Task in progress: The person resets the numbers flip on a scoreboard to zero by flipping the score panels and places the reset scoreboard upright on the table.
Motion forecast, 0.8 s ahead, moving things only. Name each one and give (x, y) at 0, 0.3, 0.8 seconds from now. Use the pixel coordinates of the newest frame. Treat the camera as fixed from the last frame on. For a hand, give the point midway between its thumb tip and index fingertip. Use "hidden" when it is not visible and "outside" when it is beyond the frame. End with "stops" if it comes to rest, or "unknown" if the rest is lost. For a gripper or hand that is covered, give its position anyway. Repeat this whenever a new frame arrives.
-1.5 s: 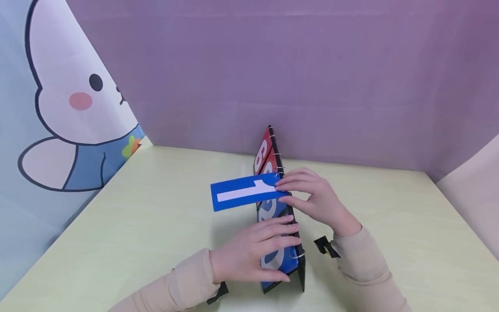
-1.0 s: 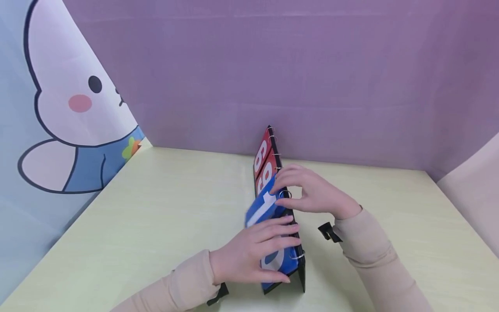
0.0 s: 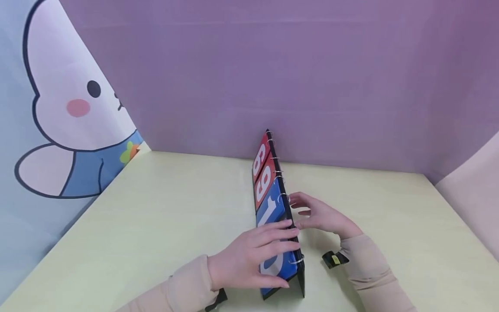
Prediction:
right hand: (287, 212) (293, 216) (298, 220)

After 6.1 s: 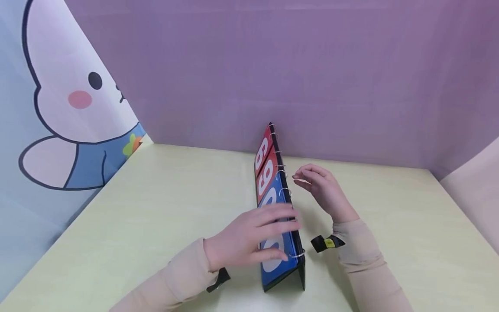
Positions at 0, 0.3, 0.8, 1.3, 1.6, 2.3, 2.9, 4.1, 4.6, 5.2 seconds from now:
red number card (8/9): hidden hidden hidden hidden (295, 172) (304, 172) (311, 147) (288, 126) (249, 173) (266, 177)
right hand: (298, 172) (298, 172) (290, 177) (293, 179) (302, 178) (312, 168) (332, 131) (280, 160) (274, 166) (273, 165)

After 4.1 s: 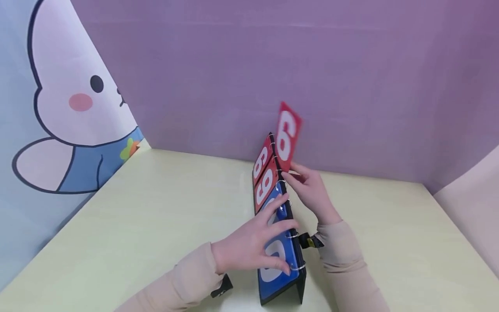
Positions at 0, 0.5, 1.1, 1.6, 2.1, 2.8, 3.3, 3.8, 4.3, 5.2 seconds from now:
red number card (8/9): (288, 135) (249, 181) (266, 186) stops
red number card (7/8): hidden hidden hidden hidden hidden (289, 178) (295, 185) (295, 186) (297, 184) (310, 165)
right hand: (280, 169) (275, 175) (273, 173) (303, 166) (296, 184) (301, 189) (303, 191) (304, 190) (306, 186) (332, 155)

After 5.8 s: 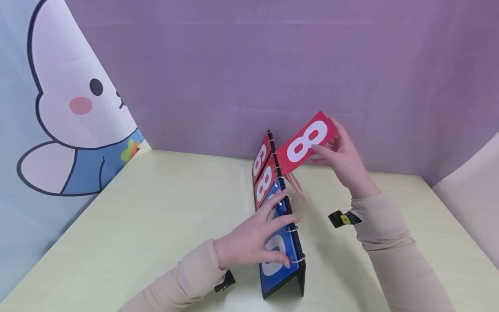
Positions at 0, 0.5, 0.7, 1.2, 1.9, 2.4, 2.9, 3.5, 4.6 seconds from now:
red number card (7/8): (306, 142) (300, 136) (292, 131) (270, 141) (248, 162) (263, 185) stops
right hand: (318, 129) (304, 124) (293, 123) (266, 146) (252, 175) (254, 167) (292, 172) (293, 182) (302, 183)

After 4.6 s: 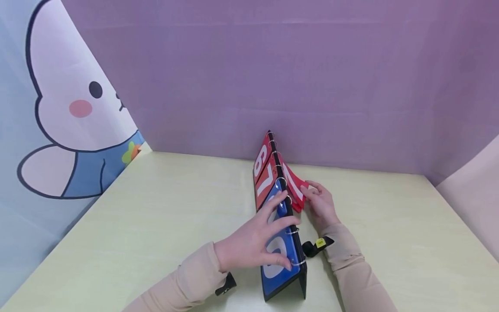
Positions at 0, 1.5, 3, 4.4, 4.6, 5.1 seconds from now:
red number card (6/7): (294, 182) (310, 151) (253, 180) (264, 184) stops
right hand: (303, 184) (329, 140) (265, 180) (293, 183) (295, 182) (301, 184)

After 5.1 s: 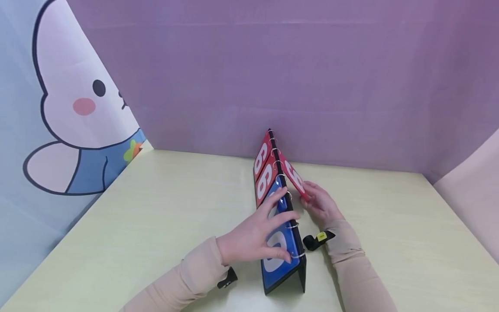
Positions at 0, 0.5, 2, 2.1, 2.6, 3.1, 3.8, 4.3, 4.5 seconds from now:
red number card (5/6): (294, 178) (294, 183) (309, 159) (311, 153) (306, 139) (293, 131) (258, 178) (266, 182) (266, 182)
right hand: (301, 183) (300, 186) (333, 151) (332, 144) (295, 150) (279, 159) (266, 170) (290, 173) (291, 180)

